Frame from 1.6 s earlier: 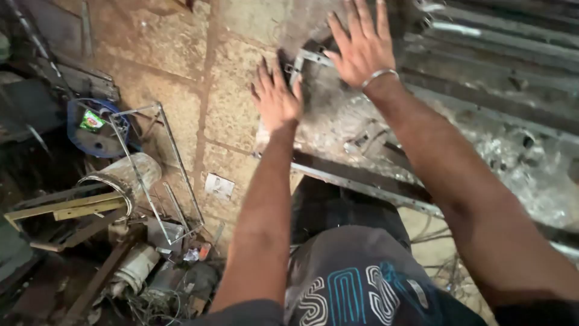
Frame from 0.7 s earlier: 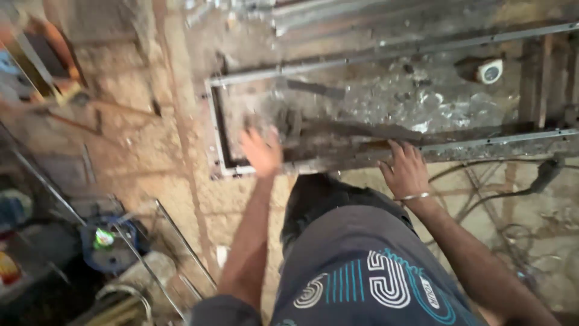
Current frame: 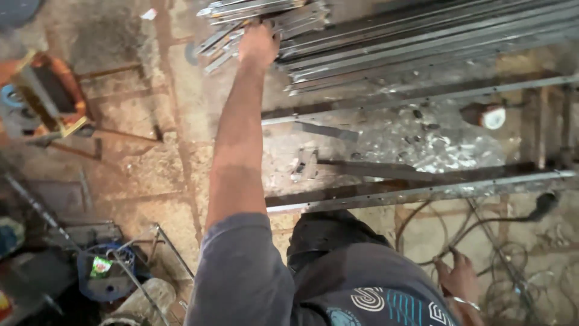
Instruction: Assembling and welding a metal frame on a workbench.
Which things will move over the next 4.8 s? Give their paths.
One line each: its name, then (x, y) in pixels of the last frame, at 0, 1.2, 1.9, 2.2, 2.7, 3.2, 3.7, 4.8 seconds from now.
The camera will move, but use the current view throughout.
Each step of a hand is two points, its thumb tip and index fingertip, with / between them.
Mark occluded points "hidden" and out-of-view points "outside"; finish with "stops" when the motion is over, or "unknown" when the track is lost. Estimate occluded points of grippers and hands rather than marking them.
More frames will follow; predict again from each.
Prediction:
short steel tube with holes: hidden (258, 22) (551, 232) (568, 242) (554, 196) (549, 193) (542, 200) (549, 200)
left hand: (280, 34)/(270, 22) (261, 31)/(252, 18) (549, 258)/(533, 256) (570, 272)/(553, 264) (516, 268)/(515, 248) (504, 262)/(501, 250) (510, 264)/(511, 251) (513, 264)/(511, 251)
right hand: (436, 258)/(451, 247) (407, 287)/(420, 277) (537, 286)/(545, 271) (565, 294)/(565, 279) (546, 224)/(559, 223) (543, 213)/(553, 211) (539, 211)/(551, 205) (540, 216)/(556, 210)

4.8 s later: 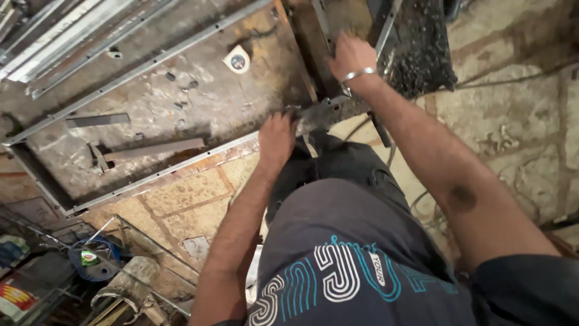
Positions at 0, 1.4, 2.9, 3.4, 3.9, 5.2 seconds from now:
short steel tube with holes: (327, 38) (328, 21) (328, 26) (324, 45) (330, 49) (319, 24)
left hand: (297, 122)/(292, 109) (327, 2)/(316, 22) (325, 19)/(320, 27) (323, 18)/(311, 33) (326, 19)/(314, 34) (318, 3)/(308, 22)
right hand: (326, 61)/(340, 48) outside outside (350, 77)/(363, 78) (349, 91)/(352, 102) (385, 131)/(390, 124)

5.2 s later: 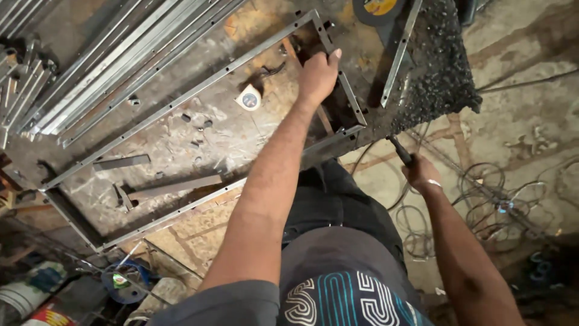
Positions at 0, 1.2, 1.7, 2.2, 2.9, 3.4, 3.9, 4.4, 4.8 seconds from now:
short steel tube with holes: (338, 69) (335, 49) stops
black welding torch: (404, 154) (352, 46) (341, 39) (343, 41) (341, 40) (352, 44) (338, 45) (333, 44) (349, 47)
left hand: (338, 51)/(327, 65) (335, 31)/(327, 50) (336, 29)/(328, 48) (337, 30)/(328, 49) (338, 31)/(330, 49) (338, 30)/(329, 49) stops
right hand: (403, 167)/(408, 159) (357, 66)/(357, 83) (346, 57)/(345, 76) (347, 59)/(346, 76) (344, 59)/(345, 77) (357, 67)/(355, 84) (343, 65)/(344, 81) (338, 63)/(343, 82) (352, 64)/(352, 77)

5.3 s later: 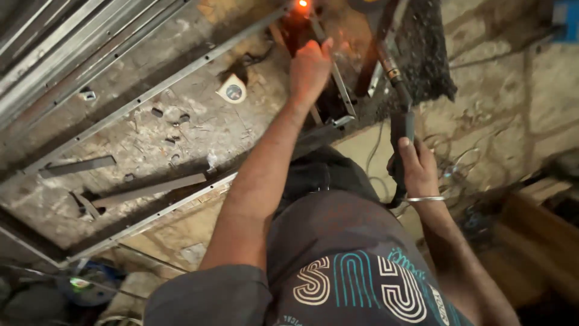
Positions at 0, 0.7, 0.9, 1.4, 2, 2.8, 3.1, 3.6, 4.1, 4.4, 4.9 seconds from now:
short steel tube with holes: (332, 65) (314, 34) (320, 31) (318, 22) (308, 12) (307, 4) (308, 5) (310, 5) outside (307, 4) (307, 6)
black welding torch: (403, 118) (379, 158) (373, 158) (352, 136) (336, 132) (352, 61) (349, 62) (352, 64) (351, 64) (349, 67) (349, 68)
left hand: (330, 40)/(318, 53) (305, 35)/(318, 23) (301, 41)/(326, 31) (317, 58)/(327, 24) (313, 55)/(318, 12) (308, 64)/(320, 3) (313, 60)/(322, 2) (308, 65)/(325, 4) stops
right hand: (405, 138)/(396, 145) (378, 175)/(373, 177) (372, 173)/(366, 177) (347, 153)/(343, 156) (329, 148)/(323, 160) (326, 46)/(356, 78) (328, 54)/(354, 69) (326, 58)/(353, 69) stops

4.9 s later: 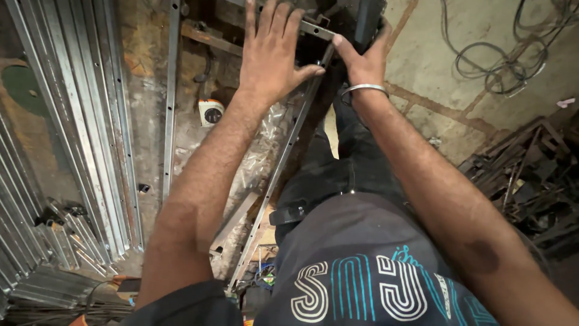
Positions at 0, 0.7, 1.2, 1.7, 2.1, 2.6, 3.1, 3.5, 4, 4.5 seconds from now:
short steel tube with holes: (280, 15) (278, 23) (279, 19) (275, 19) (276, 14) (274, 13) (249, 23) (255, 27) (251, 36) (261, 26)
black welding torch: (366, 20) (367, 27) (365, 25) (362, 23) (362, 21) (376, 19) (422, 79) (410, 75) (394, 74) (404, 65)
left hand: (323, 71)/(296, 7) (292, 39)/(296, 21) (288, 31)/(290, 25) (288, 38)/(291, 28) (292, 31)/(292, 22) (292, 33)/(293, 15) (283, 52)/(288, 32) (284, 52)/(287, 29) (277, 54)/(276, 35) (284, 47)/(286, 27)
right hand: (336, 38)/(376, 13) (332, 46)/(374, 21) (334, 43)/(378, 18) (328, 40)/(375, 16) (329, 40)/(378, 14) (356, 31)/(384, 20) (423, 99)/(429, 103) (417, 99)/(432, 87) (421, 99)/(435, 83) (421, 90)/(435, 71)

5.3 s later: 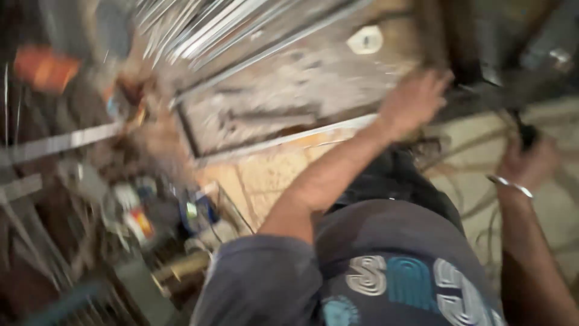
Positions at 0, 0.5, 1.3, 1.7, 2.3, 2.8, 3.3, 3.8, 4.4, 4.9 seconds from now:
short steel tube with holes: (485, 27) (491, 30) (491, 30) (506, 49) (503, 66) (501, 75) hidden hidden hidden hidden
black welding torch: (525, 134) (520, 147) stops
left hand: (442, 103)/(448, 75) (397, 116)/(396, 118) (397, 120)/(395, 119) (419, 119)/(401, 109) (416, 119)/(397, 109) (417, 119)/(398, 109) (417, 123)/(398, 113) stops
right hand: (514, 144)/(523, 138) (440, 121)/(433, 111) (429, 116)/(435, 115) (468, 145)/(483, 112) (498, 129)/(506, 90) (509, 119)/(495, 91) (437, 139)/(474, 99) (419, 143)/(424, 111) (420, 143)/(414, 119) (420, 149)/(410, 118)

